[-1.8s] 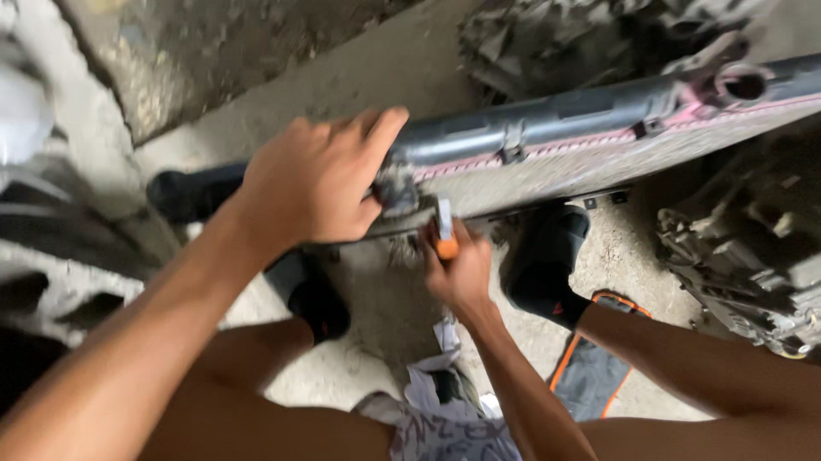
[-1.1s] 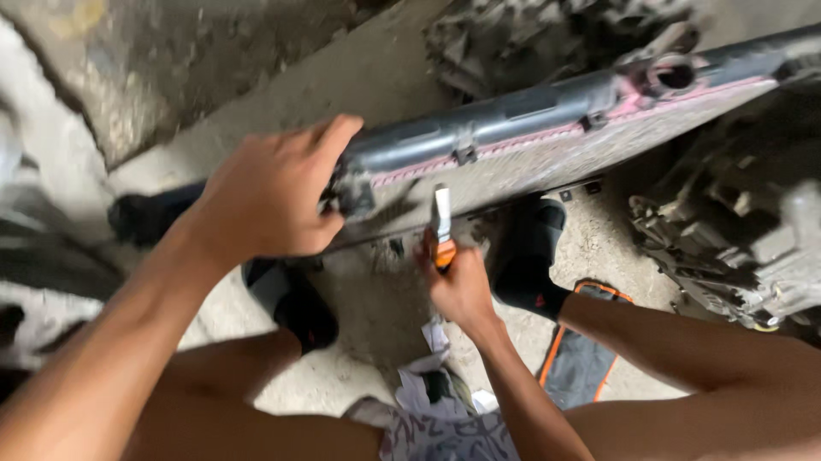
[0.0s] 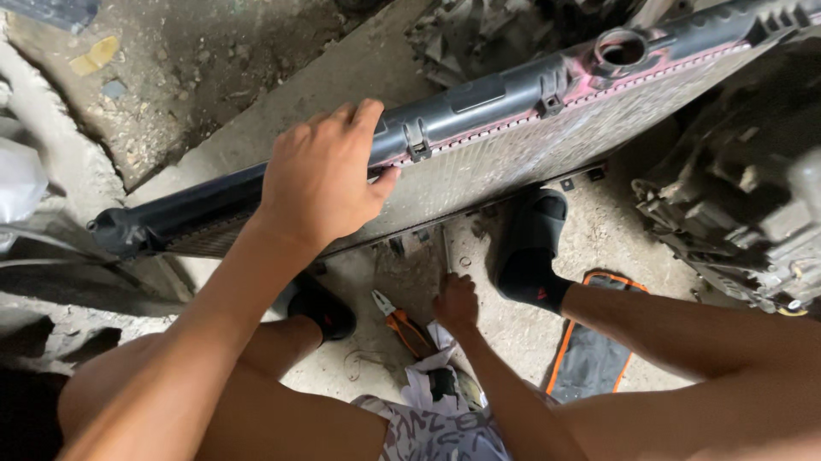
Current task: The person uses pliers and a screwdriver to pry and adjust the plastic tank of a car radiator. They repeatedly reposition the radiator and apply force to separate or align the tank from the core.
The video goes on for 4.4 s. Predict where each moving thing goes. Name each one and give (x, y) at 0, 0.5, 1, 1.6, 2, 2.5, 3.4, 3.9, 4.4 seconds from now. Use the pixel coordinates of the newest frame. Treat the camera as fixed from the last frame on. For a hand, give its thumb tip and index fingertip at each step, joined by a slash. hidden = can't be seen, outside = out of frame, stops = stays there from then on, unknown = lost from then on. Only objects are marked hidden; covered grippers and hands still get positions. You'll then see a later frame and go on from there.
car radiator with black plastic tank: (436, 160) (440, 166) (444, 157) (451, 161) (452, 165) (454, 162) (445, 158) (436, 146) (422, 168)
orange-handled pliers: (402, 324) (402, 324) (402, 324) (402, 324) (402, 324) (402, 324) (395, 320) (401, 318) (422, 288)
screwdriver with red and black handle: (449, 273) (453, 278) (535, 250) (569, 87) (559, 87) (536, 101) (467, 278) stops
left hand: (388, 174)/(369, 122) (388, 177)/(372, 125) (416, 176)/(397, 101) (446, 166)/(408, 92) (445, 169)/(404, 112) (447, 167)/(407, 97) (437, 173)/(402, 101) (402, 170)/(378, 96) (417, 254)/(383, 238)
right hand: (429, 284)/(445, 265) (436, 277)/(454, 276) (559, 229)/(556, 220) outside outside (631, 9)/outside (401, 307)/(401, 266) (414, 350)/(406, 302) (413, 308)/(406, 279)

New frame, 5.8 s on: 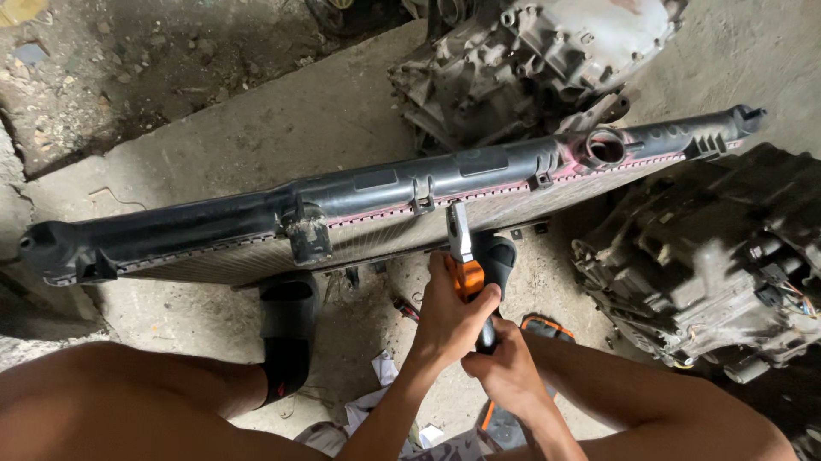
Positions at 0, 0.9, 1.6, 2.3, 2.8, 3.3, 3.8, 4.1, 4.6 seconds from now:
orange-handled pliers: (468, 271) (467, 271) (470, 274) (464, 276) (458, 275) (461, 276) (457, 277) (450, 278) (448, 277)
left hand: (496, 286)/(464, 270) (498, 291)/(483, 274) (500, 286)/(484, 283) (490, 293)/(471, 274) (482, 291)/(468, 276) (489, 290)/(477, 285) (482, 292)/(466, 280) (478, 291)/(461, 278) (475, 288)/(461, 275)
right hand: (466, 362)/(472, 331) (461, 348)/(473, 302) (473, 362)/(472, 322) (461, 353)/(465, 314) (450, 349)/(452, 312) (460, 357)/(461, 316) (450, 357)/(455, 312) (447, 357)/(449, 313) (441, 353)/(445, 303)

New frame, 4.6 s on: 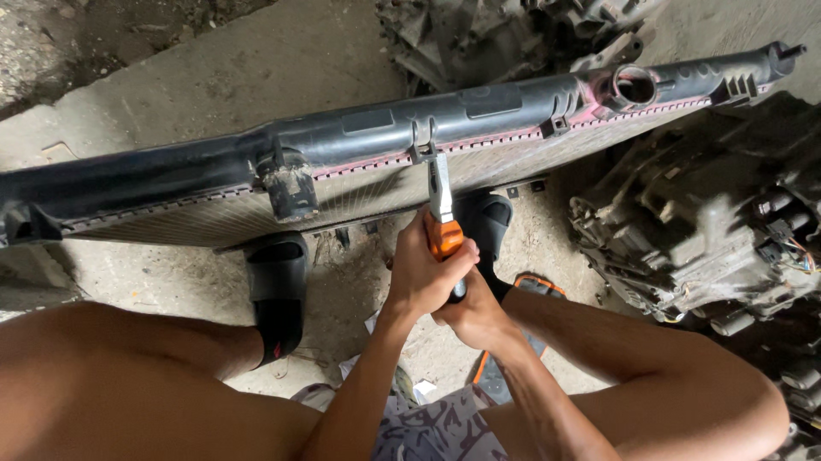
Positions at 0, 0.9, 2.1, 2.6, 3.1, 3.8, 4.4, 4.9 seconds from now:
orange-handled pliers: (445, 233) (446, 232) (444, 229) (440, 229) (441, 229) (414, 238) stops
left hand: (473, 245)/(458, 232) (469, 250)/(445, 231) (465, 248)/(439, 236) (458, 245)/(438, 232) (458, 250)/(435, 239) (429, 254)/(408, 234) (426, 252)/(407, 232) (428, 256)/(409, 240)
right hand: (435, 313)/(439, 262) (433, 315)/(437, 275) (432, 311)/(437, 271) (429, 306)/(435, 260) (430, 314)/(436, 264) (404, 320)/(407, 275) (398, 311)/(405, 266) (406, 323)/(411, 275)

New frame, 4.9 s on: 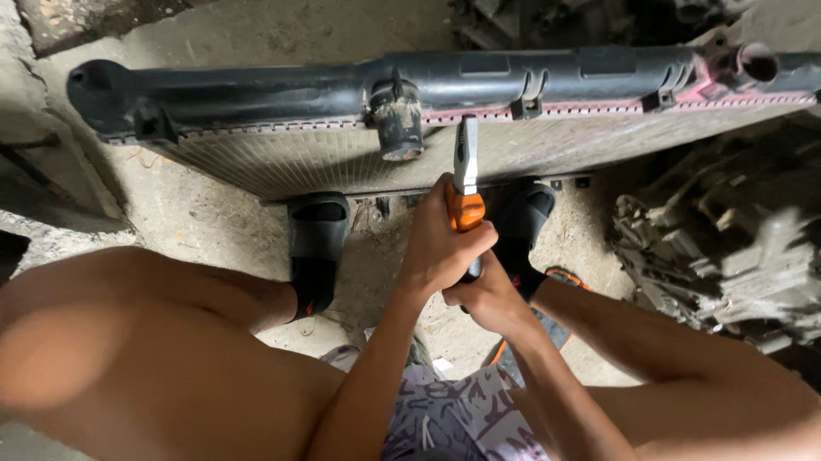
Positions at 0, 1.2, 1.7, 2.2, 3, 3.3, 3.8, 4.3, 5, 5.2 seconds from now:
orange-handled pliers: (468, 206) (452, 206) (451, 210) (452, 212) (453, 215) (443, 211) (447, 212) (430, 210) (430, 213) (424, 210)
left hand: (489, 224)/(469, 207) (472, 221)/(457, 192) (474, 220)/(449, 198) (474, 226)/(456, 198) (473, 228)/(456, 212) (464, 227)/(447, 199) (471, 228)/(452, 212) (449, 225)/(435, 200) (450, 228)/(438, 203) (443, 226)/(432, 195)
right hand: (445, 293)/(453, 248) (429, 279)/(431, 243) (431, 289)/(438, 244) (428, 288)/(436, 247) (434, 299)/(434, 260) (421, 290)/(427, 255) (431, 299)/(437, 253) (409, 286)/(413, 244) (410, 292)/(410, 255) (399, 286)/(403, 245)

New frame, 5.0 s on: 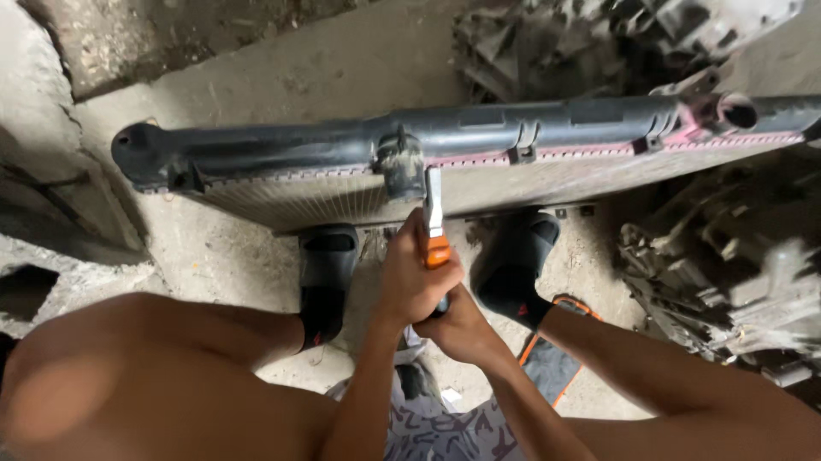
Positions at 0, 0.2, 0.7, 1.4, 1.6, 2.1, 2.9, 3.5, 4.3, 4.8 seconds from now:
orange-handled pliers: (436, 246) (430, 243) (425, 243) (424, 244) (448, 250) (518, 249) (523, 253) (524, 248) stops
left hand: (455, 262)/(443, 238) (448, 260)/(438, 230) (445, 257)/(437, 226) (449, 259)/(439, 238) (474, 265)/(463, 242) (548, 259)/(533, 235) (552, 262)/(537, 238) (553, 257)/(540, 231) (549, 250)/(536, 222) (554, 250)/(539, 237)
right hand: (417, 323)/(417, 286) (406, 317)/(411, 276) (402, 312)/(403, 272) (410, 321)/(415, 261) (431, 323)/(432, 276) (488, 320)/(493, 277) (493, 335)/(501, 284) (493, 317)/(499, 269) (489, 306)/(488, 267) (496, 315)/(493, 283)

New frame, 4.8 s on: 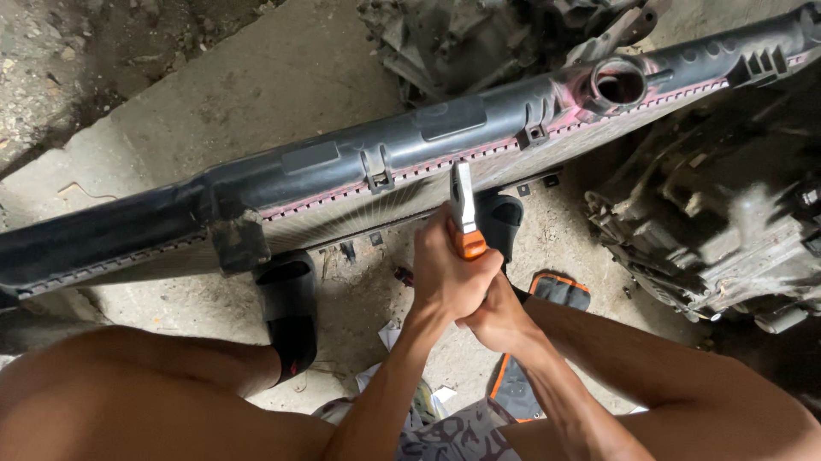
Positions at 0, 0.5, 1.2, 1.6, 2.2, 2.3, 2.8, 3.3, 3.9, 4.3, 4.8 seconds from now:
orange-handled pliers: (471, 239) (480, 236) (479, 231) (477, 223) (487, 213) (488, 213) (490, 211) (502, 212) (495, 207) (498, 207) (501, 201)
left hand: (491, 247)/(472, 237) (500, 245)/(485, 228) (503, 240)/(484, 226) (504, 238)/(483, 224) (511, 226)/(492, 210) (511, 225)/(492, 211) (517, 226)/(495, 214) (522, 224)/(504, 208) (519, 215)/(503, 193) (522, 217)/(504, 207) (527, 214)/(508, 195)
right hand: (459, 317)/(452, 282) (466, 308)/(457, 275) (468, 309)/(461, 270) (469, 305)/(470, 256) (469, 285)/(472, 239) (469, 284)/(467, 241) (475, 289)/(478, 241) (479, 283)/(480, 238) (472, 269)/(470, 222) (479, 277)/(474, 223) (482, 275)/(481, 224)

